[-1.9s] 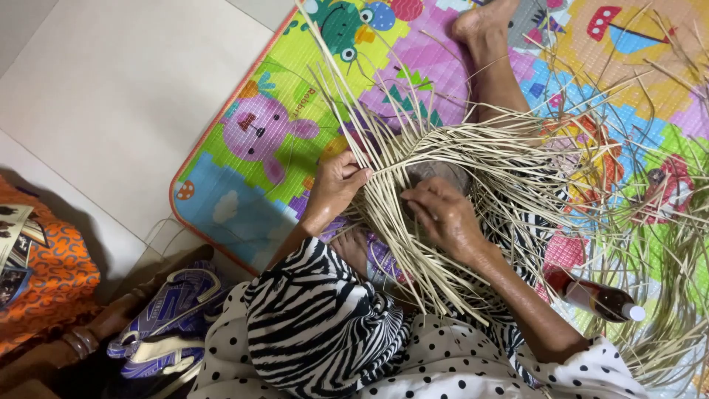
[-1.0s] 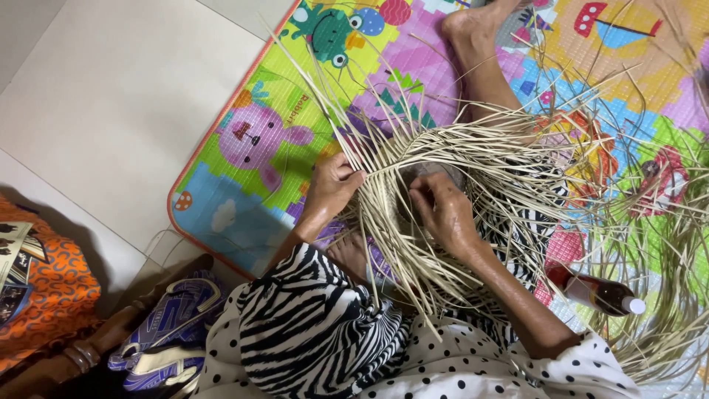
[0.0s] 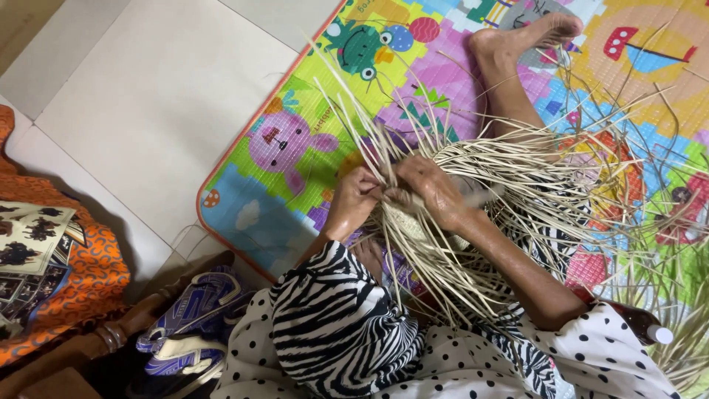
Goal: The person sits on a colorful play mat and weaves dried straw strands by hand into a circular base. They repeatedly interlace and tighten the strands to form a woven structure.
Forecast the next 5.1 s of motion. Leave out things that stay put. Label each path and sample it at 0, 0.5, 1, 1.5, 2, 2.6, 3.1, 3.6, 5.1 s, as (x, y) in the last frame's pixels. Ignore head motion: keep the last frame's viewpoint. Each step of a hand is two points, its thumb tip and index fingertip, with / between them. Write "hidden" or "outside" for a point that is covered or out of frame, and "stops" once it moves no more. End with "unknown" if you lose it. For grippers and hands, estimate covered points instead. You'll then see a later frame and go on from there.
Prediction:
left hand: (383, 190)/(380, 184) (383, 194)/(381, 186) (383, 189)/(380, 176) (388, 192)/(386, 186) (389, 187)/(383, 174) (390, 189)/(389, 190) (393, 187)/(396, 188) (399, 182)/(402, 185) (397, 179)/(386, 197)
right hand: (396, 191)/(399, 180) (388, 194)/(388, 186) (393, 210)/(393, 205) (390, 189)/(394, 173) (397, 206)/(397, 199) (398, 194)/(399, 178) (402, 189)/(401, 183) (401, 188)/(409, 186) (412, 204)/(408, 195)

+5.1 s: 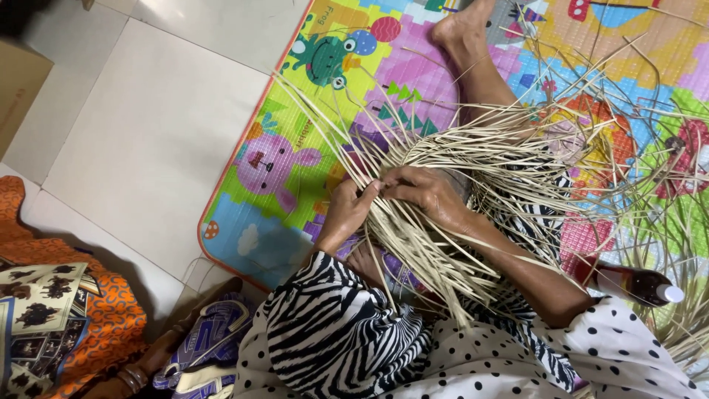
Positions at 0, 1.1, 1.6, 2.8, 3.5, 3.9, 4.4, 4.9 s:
left hand: (371, 182)/(365, 201) (365, 196)/(369, 193) (368, 193)/(369, 191) (382, 186)/(379, 190) (378, 184)/(372, 198) (384, 182)/(382, 187) (375, 184)/(369, 202) (380, 191)/(383, 192)
right hand: (388, 204)/(383, 196) (436, 162)/(427, 147) (422, 175)/(411, 167) (391, 195)/(387, 184) (380, 183)/(380, 167) (380, 184)/(381, 171) (393, 193)/(385, 188) (387, 185)/(389, 184)

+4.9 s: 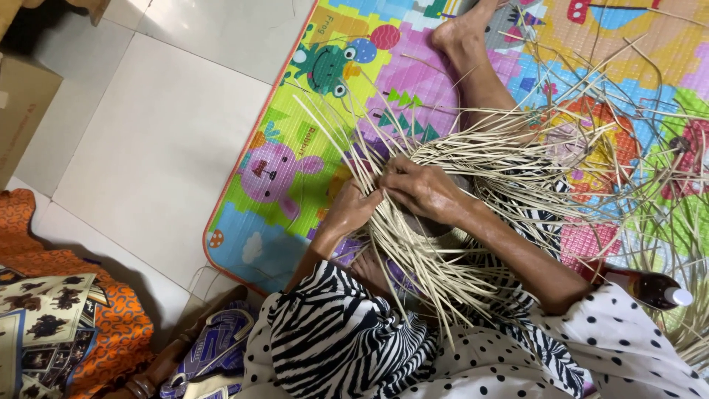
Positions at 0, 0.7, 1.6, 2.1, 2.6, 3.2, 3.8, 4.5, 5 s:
left hand: (380, 199)/(383, 200) (387, 187)/(362, 212) (372, 179)/(370, 208) (387, 177)/(373, 206) (384, 179)/(382, 194) (378, 188)/(380, 195) (389, 177)/(387, 179) (388, 177)/(382, 161) (385, 183)/(387, 169)
right hand: (386, 194)/(388, 192) (408, 194)/(412, 193) (401, 219)/(405, 213) (400, 214)/(405, 215) (396, 214)/(408, 220) (401, 213)/(409, 213) (408, 203)/(414, 204) (395, 218)/(403, 214) (389, 217)/(400, 198)

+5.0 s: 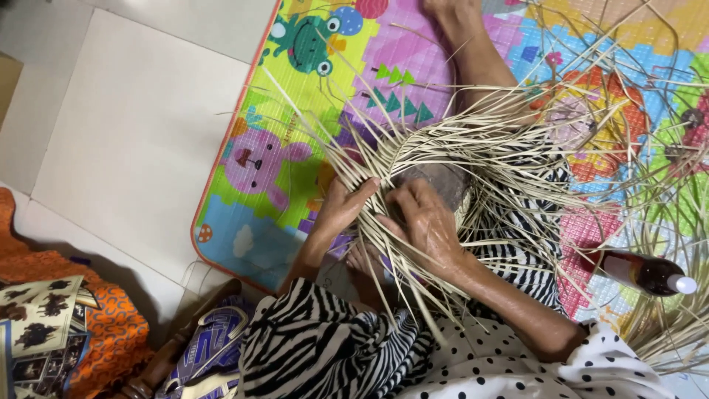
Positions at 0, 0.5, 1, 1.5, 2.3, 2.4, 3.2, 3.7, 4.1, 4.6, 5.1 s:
woven straw piece on round form: (424, 192) (425, 192) (426, 192) (421, 196) (421, 198) (421, 198) (420, 199) stops
left hand: (374, 182)/(376, 164) (381, 178)/(374, 157) (379, 182)/(373, 173) (364, 172)/(362, 195) (369, 189)/(357, 210) (369, 187)/(359, 209) (371, 190)/(365, 200) (380, 176)/(363, 164) (376, 186)/(374, 176) (366, 182)/(360, 196) (375, 190)/(371, 193)
right hand: (379, 217)/(391, 195) (384, 240)/(379, 200) (393, 232)/(388, 200) (404, 231)/(405, 197) (396, 215)/(393, 202) (396, 212)/(393, 201) (415, 179)/(414, 164) (374, 195)/(366, 176) (375, 202)/(373, 191) (372, 192)/(375, 187) (369, 173)/(366, 171)

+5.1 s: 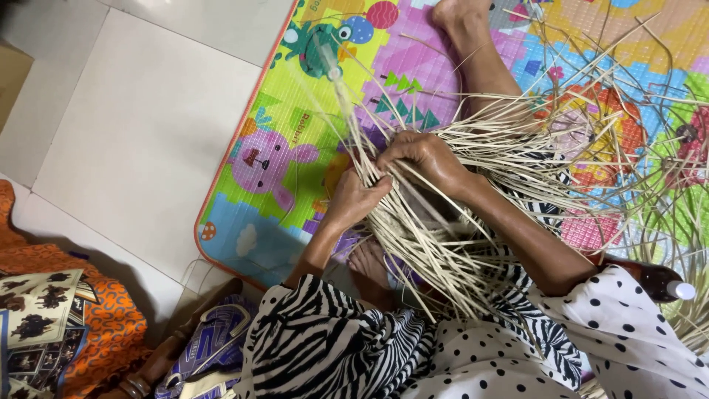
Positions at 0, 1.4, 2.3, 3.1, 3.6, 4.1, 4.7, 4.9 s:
left hand: (386, 185)/(381, 189) (394, 171)/(371, 195) (399, 172)/(375, 196) (400, 176)/(369, 193) (401, 176)/(368, 190) (397, 175)/(378, 188) (387, 171)/(373, 188) (381, 174)/(381, 174)
right hand: (383, 167)/(380, 164) (388, 125)/(393, 120) (395, 197)/(400, 177) (605, 193)/(615, 198) (643, 202)/(633, 189) outside (408, 192)/(413, 196) (398, 191)/(405, 196)

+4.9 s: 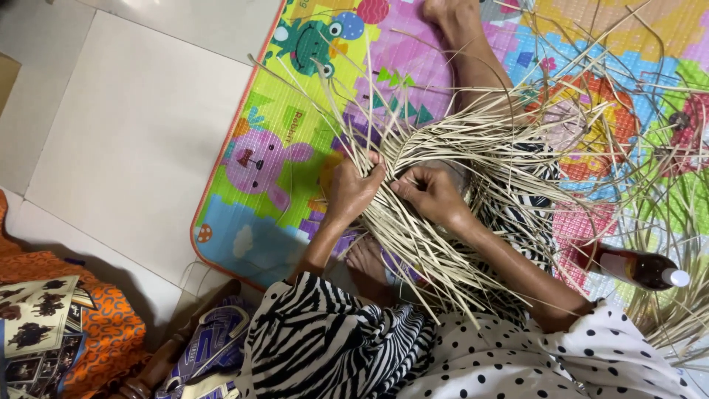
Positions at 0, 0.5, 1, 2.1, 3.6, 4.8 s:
left hand: (374, 171)/(374, 171) (372, 174)/(372, 173) (376, 162)/(367, 179) (368, 184)/(361, 183) unknown
right hand: (390, 188)/(398, 193) (390, 183)/(395, 194) (386, 186)/(393, 198) (377, 224)/(370, 215) (680, 151)/(669, 146) outside

